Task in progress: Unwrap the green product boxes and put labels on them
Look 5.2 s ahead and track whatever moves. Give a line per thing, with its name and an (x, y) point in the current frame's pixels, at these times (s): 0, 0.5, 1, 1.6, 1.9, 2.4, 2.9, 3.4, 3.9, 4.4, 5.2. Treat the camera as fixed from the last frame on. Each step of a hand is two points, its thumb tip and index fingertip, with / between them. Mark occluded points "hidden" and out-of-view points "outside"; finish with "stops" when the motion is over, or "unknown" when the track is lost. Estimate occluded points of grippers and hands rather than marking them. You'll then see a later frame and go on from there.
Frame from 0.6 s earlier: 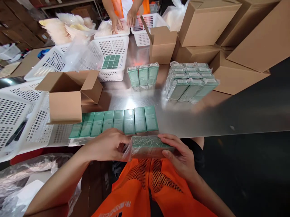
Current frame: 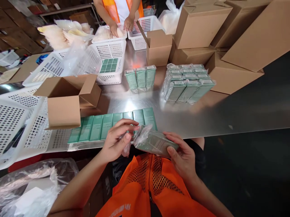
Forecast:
green product box: (156, 143) (153, 174) (158, 184) (163, 183) (162, 183) (162, 172) (147, 153) (166, 153) (164, 118) (159, 116) (159, 116)
green product box: (150, 77) (150, 77) (150, 77) (150, 77) (150, 77) (150, 77) (150, 77) (150, 77) (150, 77) (148, 90) (140, 128)
crumpled clear plastic wrappers: (126, 146) hidden hidden hidden hidden hidden hidden hidden (160, 184) (143, 175) (129, 145)
left hand: (132, 135)/(140, 129) (152, 163)/(144, 154) (152, 161)/(147, 164) (152, 167)/(155, 167) (153, 176)/(154, 179) (165, 168)/(155, 153) (146, 148)/(137, 131) (164, 152)/(155, 144) (160, 172)/(144, 171) (139, 169)/(144, 169) (128, 123)/(133, 112)
right hand: (167, 146)/(167, 138) (155, 171)/(152, 146) (162, 171)/(159, 171) (169, 182)/(163, 186) (168, 179)/(165, 182) (173, 168)/(172, 150) (159, 141)/(155, 138) (171, 150)/(164, 137) (164, 102)/(163, 105) (137, 85)/(135, 70) (140, 142)/(149, 122)

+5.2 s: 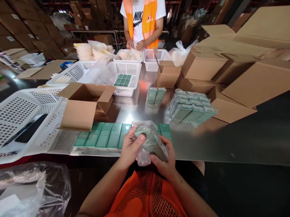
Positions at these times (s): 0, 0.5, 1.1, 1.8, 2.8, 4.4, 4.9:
green product box: (152, 142) (157, 137) (206, 143) (184, 136) stops
green product box: (159, 96) (159, 96) (159, 96) hidden (164, 138) (166, 146) (159, 170)
crumpled clear plastic wrappers: (143, 157) (153, 163) (171, 183) (152, 189) (144, 146) (131, 165) (114, 186)
left hand: (146, 136)/(146, 126) (158, 138)/(157, 136) (177, 177)/(176, 185) (159, 175)/(147, 192) (146, 132)/(146, 135) (146, 141)/(142, 147) (133, 179)/(126, 176)
right hand: (151, 156)/(159, 137) (161, 152)/(168, 145) (224, 136)/(209, 130) (153, 94)/(150, 85) (172, 142)/(176, 140) (177, 150)/(180, 146) (164, 180)/(170, 168)

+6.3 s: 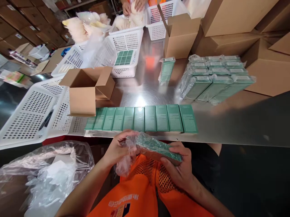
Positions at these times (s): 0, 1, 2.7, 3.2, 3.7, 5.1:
green product box: (156, 149) (164, 134) (203, 119) stops
green product box: (167, 71) (167, 71) (165, 74) (152, 127) (157, 132) (154, 143)
crumpled clear plastic wrappers: (126, 160) (161, 170) (153, 165) (95, 150) (71, 191) (118, 165)
left hand: (138, 148)/(137, 135) (170, 157)/(164, 157) (151, 178)/(139, 173) (123, 125)/(126, 116) (106, 147)/(118, 157) (130, 148)/(124, 133)
right hand: (164, 157)/(170, 150) (179, 146)/(174, 142) (161, 60)/(161, 64) (152, 135)/(160, 125) (163, 136)/(166, 124) (163, 149)/(168, 142)

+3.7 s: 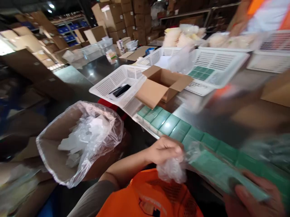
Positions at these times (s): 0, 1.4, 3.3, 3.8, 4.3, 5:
green product box: (222, 174) (223, 185) (203, 177) (174, 167) (172, 155) (206, 185)
crumpled clear plastic wrappers: (172, 170) (231, 189) hidden (87, 129) (97, 135) hidden
clear plastic wrapper: hidden hidden (202, 176) (174, 166) (171, 158) (207, 186)
left hand: (183, 151)/(173, 163) (203, 171)/(198, 150) unknown
right hand: (226, 184)/(239, 175) (231, 202)/(236, 199) (205, 190)/(218, 197) (175, 176)/(189, 178) (174, 163)/(179, 156) (222, 199)/(232, 197)

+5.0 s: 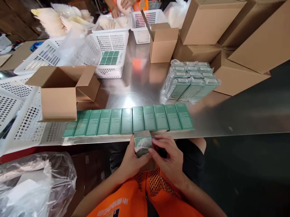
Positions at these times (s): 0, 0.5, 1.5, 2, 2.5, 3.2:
green product box: (144, 146) (147, 149) (196, 116) stops
green product box: (178, 89) (178, 89) (178, 89) (178, 89) (152, 121) (156, 137)
clear plastic wrapper: (144, 148) (147, 164) hidden hidden hidden hidden
clear plastic wrapper: hidden hidden hidden hidden (149, 120) (158, 147)
left hand: (151, 154)/(145, 137) (154, 152)/(148, 143) unknown
right hand: (152, 148)/(153, 142) (156, 159)/(156, 142) (195, 109)/(194, 106) (181, 91)/(175, 83) (161, 135)/(167, 121) (164, 138)/(167, 112)

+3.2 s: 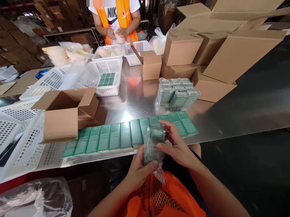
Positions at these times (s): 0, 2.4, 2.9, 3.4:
green product box: (153, 146) (108, 115) stops
green product box: (166, 96) (164, 93) (149, 109) (126, 134)
clear plastic wrapper: (155, 156) (129, 180) (130, 171) (132, 176)
left hand: (157, 160)/(153, 146) (134, 163)/(134, 173) (132, 145)/(135, 135) (135, 144)/(137, 141)
right hand: (159, 146)/(159, 122) (163, 95)/(158, 97) (160, 120)/(161, 109) (138, 155)/(135, 147)

